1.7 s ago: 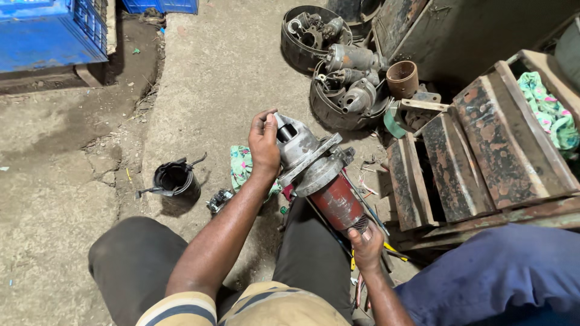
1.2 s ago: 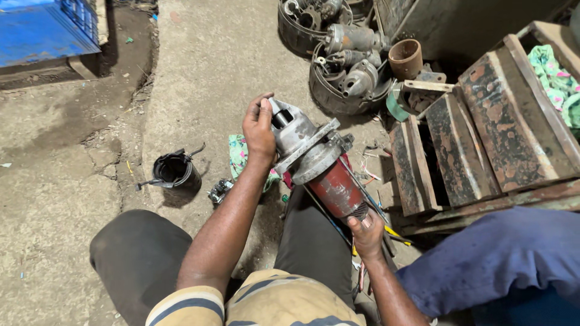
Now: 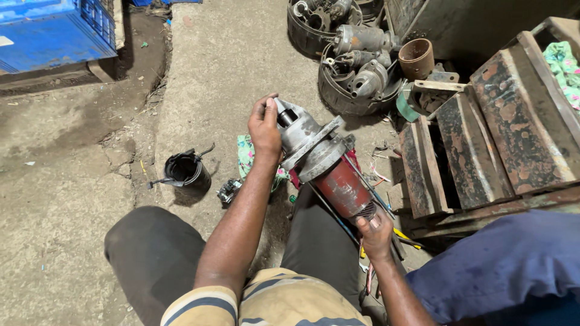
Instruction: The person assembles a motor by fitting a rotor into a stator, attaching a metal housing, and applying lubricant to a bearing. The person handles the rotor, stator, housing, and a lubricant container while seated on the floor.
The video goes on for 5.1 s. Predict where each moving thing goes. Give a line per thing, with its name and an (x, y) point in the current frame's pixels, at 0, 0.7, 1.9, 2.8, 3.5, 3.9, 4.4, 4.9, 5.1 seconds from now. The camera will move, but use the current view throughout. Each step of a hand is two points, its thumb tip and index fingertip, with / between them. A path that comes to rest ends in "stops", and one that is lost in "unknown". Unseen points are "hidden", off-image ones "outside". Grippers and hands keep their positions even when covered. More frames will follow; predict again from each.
silver nose housing with two long bolts: (310, 141) (311, 140) (300, 132) (308, 139) (314, 143) stops

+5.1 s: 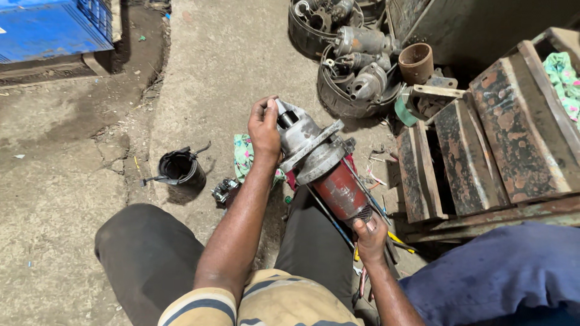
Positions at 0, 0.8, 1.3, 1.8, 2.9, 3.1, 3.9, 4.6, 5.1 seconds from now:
red cylindrical rotor with steel shaft: (341, 191) (340, 189) (339, 188) (339, 188) (370, 166) (373, 115) (335, 87) (332, 85) (329, 84)
silver nose housing with two long bolts: (309, 143) (309, 143) (308, 142) (307, 141) (375, 96) (449, 6) outside outside outside
left hand: (272, 102)/(276, 99) (271, 103)/(274, 103) (271, 101)/(274, 102) (270, 100)/(275, 96) (343, 5)/(349, 11) outside outside outside outside
right hand: (358, 222)/(357, 215) (358, 222)/(355, 213) (357, 220)/(355, 211) (355, 218)/(352, 209) (370, 185)/(367, 178) (376, 134)/(362, 135) (352, 126)/(330, 109) (350, 120)/(329, 103) (352, 116)/(320, 105)

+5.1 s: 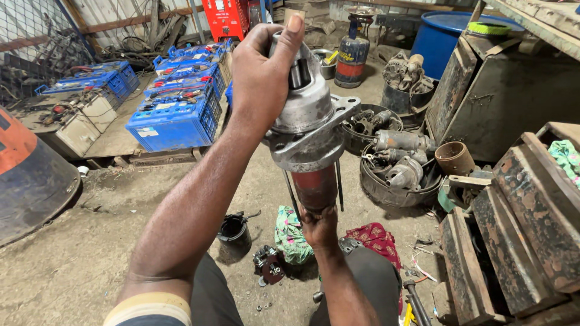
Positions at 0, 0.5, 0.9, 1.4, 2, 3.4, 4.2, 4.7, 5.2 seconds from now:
silver nose housing with two long bolts: (306, 113) (326, 116) (322, 118) (307, 111) (308, 116) (307, 111) (307, 113) (306, 117) (302, 115)
left hand: (297, 25)/(295, 42) (326, 112)/(299, 59) (329, 104)/(303, 33) (311, 89)/(279, 19) (312, 91)/(277, 21) (307, 83)/(269, 30) (314, 94)/(274, 28) (319, 101)/(290, 37) (310, 102)/(284, 43)
right hand: (332, 211)/(311, 202) (342, 205)/(318, 204) (339, 204)/(324, 214) (323, 206)/(315, 197) (336, 207)/(318, 212) (336, 201)/(309, 192) (335, 202)/(319, 212) (335, 203)/(317, 213) (332, 204)/(307, 204)

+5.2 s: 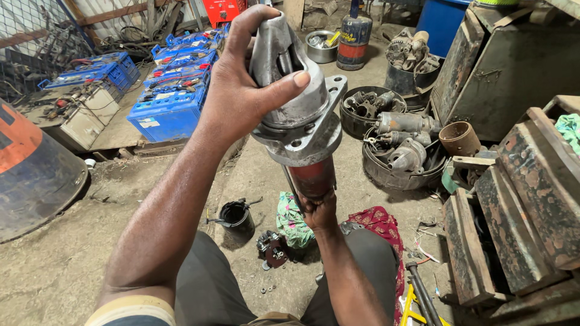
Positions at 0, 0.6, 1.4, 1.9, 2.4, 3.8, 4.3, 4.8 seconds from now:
red cylindrical rotor with steel shaft: (313, 177) (314, 180) (309, 175) (306, 177) (307, 175) (378, 149) (391, 151) (405, 154)
silver nose housing with two long bolts: (295, 98) (295, 102) (290, 97) (286, 101) (286, 99) (202, 174) (212, 185) (217, 198)
left hand: (302, 84)/(272, 20) (307, 85)/(274, 21) (289, 71)/(249, 12) (283, 70)/(247, 21) (280, 70)/(245, 24) (169, 164)/(186, 162) (188, 175)/(206, 171) (192, 188)/(211, 182)
right hand: (334, 191)/(309, 192) (333, 187)/(309, 189) (331, 189)/(308, 190) (330, 191)/(305, 183) (330, 190)/(304, 184) (393, 187)/(365, 197) (406, 189)/(369, 194) (426, 187)/(387, 195)

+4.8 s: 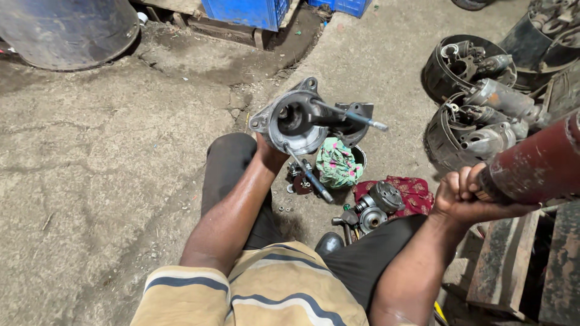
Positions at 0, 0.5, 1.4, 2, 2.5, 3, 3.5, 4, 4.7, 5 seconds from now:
red cylindrical rotor with steel shaft: (539, 166) (542, 186) (529, 180) (486, 161) (452, 141) (311, 129) (374, 189) (468, 222) (361, 202) (362, 201)
silver nose housing with two long bolts: (297, 120) (299, 136) (326, 151) (319, 160) (337, 155) stops
round metal end cap: (387, 197) (387, 197) (387, 197) (387, 197) (387, 197) (387, 197) (387, 197) (387, 197) (371, 191) (368, 198)
left hand: (277, 98)/(296, 100) (273, 112)/(293, 111) (299, 139)/(301, 141) (293, 146)/(299, 154) (380, 121)/(368, 83) (285, 104)/(304, 110) (359, 156)/(392, 186) (430, 264)/(463, 189) (347, 217)/(365, 175) (350, 213)/(366, 177)
right hand: (538, 212)/(481, 198) (538, 228)/(493, 180) (513, 230)/(470, 172) (482, 204)/(433, 178) (457, 180)/(411, 171) (310, 191)/(350, 152) (350, 213)/(408, 201) (456, 219)/(499, 207) (357, 198)/(382, 190) (351, 203)/(375, 196)

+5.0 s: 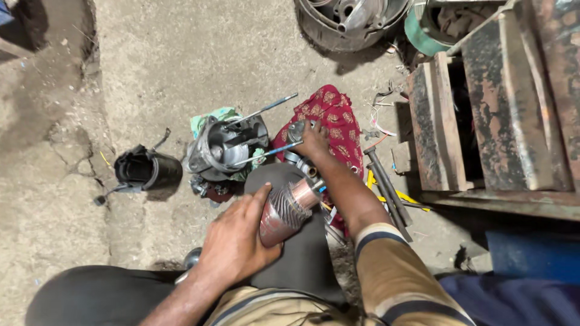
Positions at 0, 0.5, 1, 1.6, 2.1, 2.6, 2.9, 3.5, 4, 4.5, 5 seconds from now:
red cylindrical rotor with steel shaft: (281, 215) (298, 202) (303, 205) (303, 207) (303, 207) (298, 206) (302, 211) (289, 210) stops
round metal end cap: (301, 132) (368, 164) (360, 188) (358, 190) (353, 201) (347, 211) (352, 216) (361, 167) (341, 214) stops
left hand: (277, 242)/(265, 179) (282, 229)/(288, 171) (297, 218)/(309, 174) (304, 214)/(315, 176) (287, 222)/(312, 177) (280, 217)/(315, 180) (286, 227)/(318, 183) (284, 231)/(300, 186) (280, 227)/(303, 184) stops
right hand: (289, 146)/(308, 116) (410, 164)/(370, 145) (407, 185)/(362, 162) (391, 187)/(358, 171) (369, 243)/(373, 160) (347, 242)/(357, 193) (359, 243)/(357, 207) (366, 187)/(374, 178) (349, 251)/(346, 185) (341, 243)/(340, 179) (340, 243)/(338, 184)

